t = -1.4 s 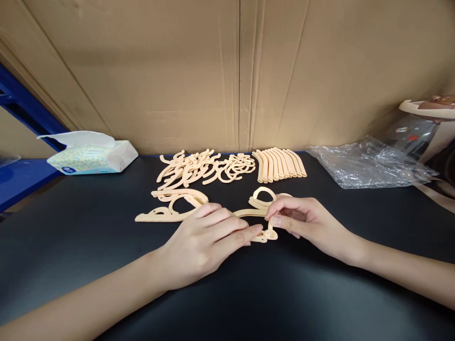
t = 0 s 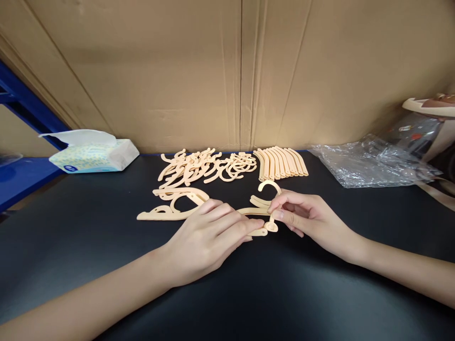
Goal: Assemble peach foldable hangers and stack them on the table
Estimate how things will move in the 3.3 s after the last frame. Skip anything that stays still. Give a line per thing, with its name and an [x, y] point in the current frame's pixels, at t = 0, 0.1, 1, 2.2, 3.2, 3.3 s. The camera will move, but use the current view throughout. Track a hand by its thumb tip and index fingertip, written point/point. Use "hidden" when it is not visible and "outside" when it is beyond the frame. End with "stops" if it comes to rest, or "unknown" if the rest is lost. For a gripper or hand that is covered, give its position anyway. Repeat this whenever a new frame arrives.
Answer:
peach hanger arm: [256, 232] [257, 233] [261, 234] [259, 231] [265, 238] [265, 239]
left hand: [249, 232]/[261, 224] [249, 233]/[261, 227] [245, 235]/[262, 230] [250, 233]/[260, 230] [240, 230]/[271, 230] [241, 232]/[271, 233]

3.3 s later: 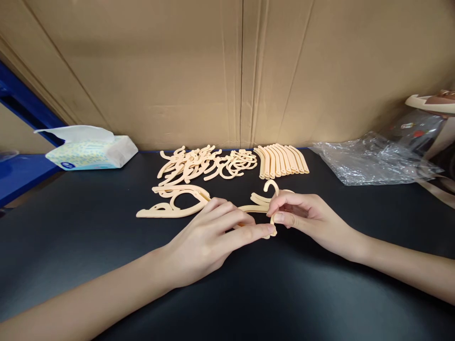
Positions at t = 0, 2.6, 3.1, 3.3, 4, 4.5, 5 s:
peach hanger hook: [276, 193] [259, 173] [232, 175] [225, 181] [242, 186] [245, 191] [251, 200]
peach hanger arm: [266, 237] [223, 215] [203, 236] [203, 238] [203, 253] [201, 256] [202, 264]
peach hanger arm: [257, 208] [257, 208] [258, 208] [263, 222] [265, 223] [268, 230] [269, 232]
left hand: [242, 229]/[272, 230] [236, 213]/[247, 197] [237, 209]/[232, 194] [236, 210]/[233, 197] [245, 208]/[256, 215] [245, 205]/[257, 219] [249, 220]/[258, 231]
right hand: [271, 215]/[271, 221] [295, 304]/[292, 300] [269, 225]/[267, 215] [266, 232]/[268, 220] [275, 223]/[271, 227] [270, 234]/[270, 232] [269, 237]/[268, 231]

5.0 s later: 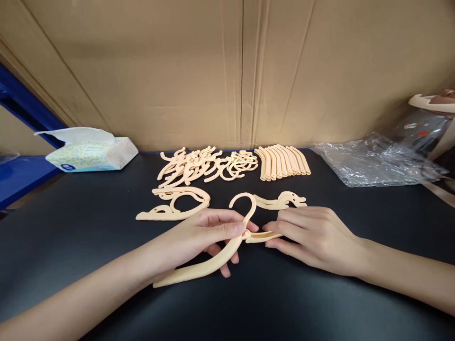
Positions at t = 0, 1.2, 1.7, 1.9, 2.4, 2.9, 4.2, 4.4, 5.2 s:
peach hanger arm: [203, 269] [200, 272] [200, 273] [200, 274] [200, 276] [199, 276] [208, 268] [212, 266] [218, 262]
peach hanger arm: [270, 236] [270, 242] [269, 245] [269, 247] [270, 242] [269, 239] [270, 244] [269, 243] [272, 236]
left hand: [251, 224]/[260, 235] [249, 223]/[255, 239] [249, 224]/[253, 239] [250, 225]/[248, 241] [250, 223]/[254, 236] [250, 226]/[257, 237] [255, 227]/[260, 234] [256, 222]/[260, 235] [260, 235]/[253, 249]
right hand: [271, 241]/[270, 234] [272, 247]/[271, 237] [272, 251]/[271, 238] [272, 253]/[270, 238] [272, 246]/[272, 234] [271, 242]/[271, 232] [273, 251]/[273, 241] [272, 249]/[274, 241] [274, 238]/[270, 235]

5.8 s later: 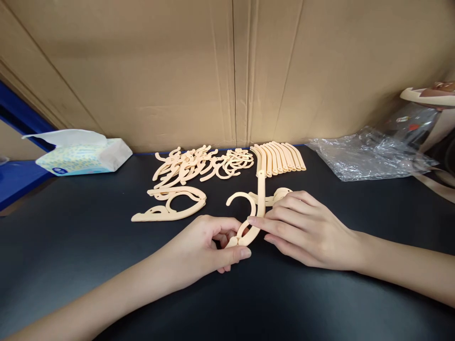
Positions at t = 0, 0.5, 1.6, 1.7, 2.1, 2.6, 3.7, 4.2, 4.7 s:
peach hanger hook: [251, 202] [244, 197] [252, 217] [252, 216] [252, 220] [252, 221] [258, 214] [260, 214] [268, 229]
peach hanger arm: [230, 244] [232, 245] [259, 249] [259, 247] [260, 251] [261, 252] [267, 252] [272, 249] [276, 253]
peach hanger arm: [261, 207] [254, 205] [252, 206] [252, 204] [253, 209] [253, 212] [267, 210] [270, 208] [258, 211]
peach hanger end piece with clip: [272, 202] [272, 202] [272, 202] [272, 202] [272, 202] [272, 202] [274, 199] [276, 194] [268, 217]
left hand: [254, 251]/[249, 253] [255, 254]/[247, 258] [252, 266]/[263, 248] [251, 261]/[262, 249] [246, 258]/[258, 254] [244, 260]/[259, 252] [249, 263]/[266, 234] [252, 267]/[266, 228] [244, 244]/[265, 232]
right hand: [269, 235]/[251, 221] [266, 246]/[243, 222] [268, 222]/[273, 221] [268, 220]/[271, 219] [267, 221]/[269, 221] [268, 218]/[269, 219] [285, 201]/[278, 195] [286, 192]/[281, 193] [269, 214]/[269, 215]

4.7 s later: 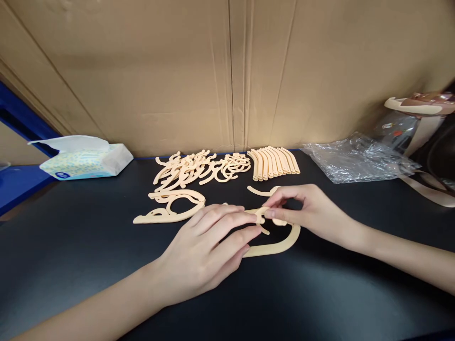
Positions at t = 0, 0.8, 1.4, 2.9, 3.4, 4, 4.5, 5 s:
peach hanger hook: [264, 228] [258, 224] [262, 212] [265, 203] [263, 206] stops
peach hanger arm: [270, 249] [266, 249] [260, 237] [263, 232] [264, 236] stops
peach hanger arm: [254, 211] [246, 217] [261, 203] [267, 194] [266, 198] stops
peach hanger end piece with clip: [262, 215] [231, 216] [233, 224] [233, 229] [235, 236] [238, 240] [238, 241] [235, 247]
left hand: [241, 242]/[260, 230] [235, 226]/[232, 219] [230, 227]/[223, 242] [246, 239]/[223, 244] [246, 245]/[222, 247] [244, 246]/[221, 247] [245, 247]/[221, 247] [246, 249]/[222, 248]
right hand: [265, 213]/[265, 215] [262, 263]/[262, 248] [266, 238]/[270, 243] [267, 237]/[269, 239] [267, 241]/[269, 242] [267, 243]/[269, 243] stops

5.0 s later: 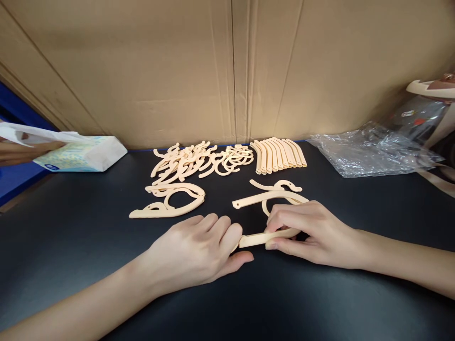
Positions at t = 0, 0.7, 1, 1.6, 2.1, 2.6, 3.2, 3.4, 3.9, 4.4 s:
peach hanger hook: [264, 205] [261, 209] [258, 213] [257, 208] [265, 188] [266, 183] [262, 178] [261, 175] [257, 185] [250, 209]
peach hanger arm: [269, 237] [266, 242] [267, 241] [268, 257] [269, 237] [268, 227] [268, 233] [266, 223] [257, 230] [238, 231]
peach hanger arm: [268, 195] [264, 199] [261, 203] [258, 200] [268, 177] [270, 172] [268, 167] [271, 165] [265, 179] [263, 212]
peach hanger end piece with clip: [235, 246] hidden hidden [175, 233] [210, 197] [227, 188] [258, 205] [254, 212] [242, 229] [244, 201]
left hand: [248, 248]/[221, 246] [240, 247]/[230, 252] [239, 248]/[229, 253] [249, 274]/[233, 273] [242, 248]/[246, 247] [237, 234]/[247, 234] [228, 250]/[258, 246] [226, 250]/[261, 245] [229, 231]/[252, 229] [233, 219]/[245, 209]
right hand: [270, 244]/[275, 241] [270, 251]/[268, 244] [273, 218]/[273, 223] [268, 214]/[259, 215] [273, 197]/[264, 192] [272, 196]/[265, 185] [271, 196]/[262, 182] [271, 196]/[261, 181] [270, 199]/[262, 196] [275, 223]/[254, 225]

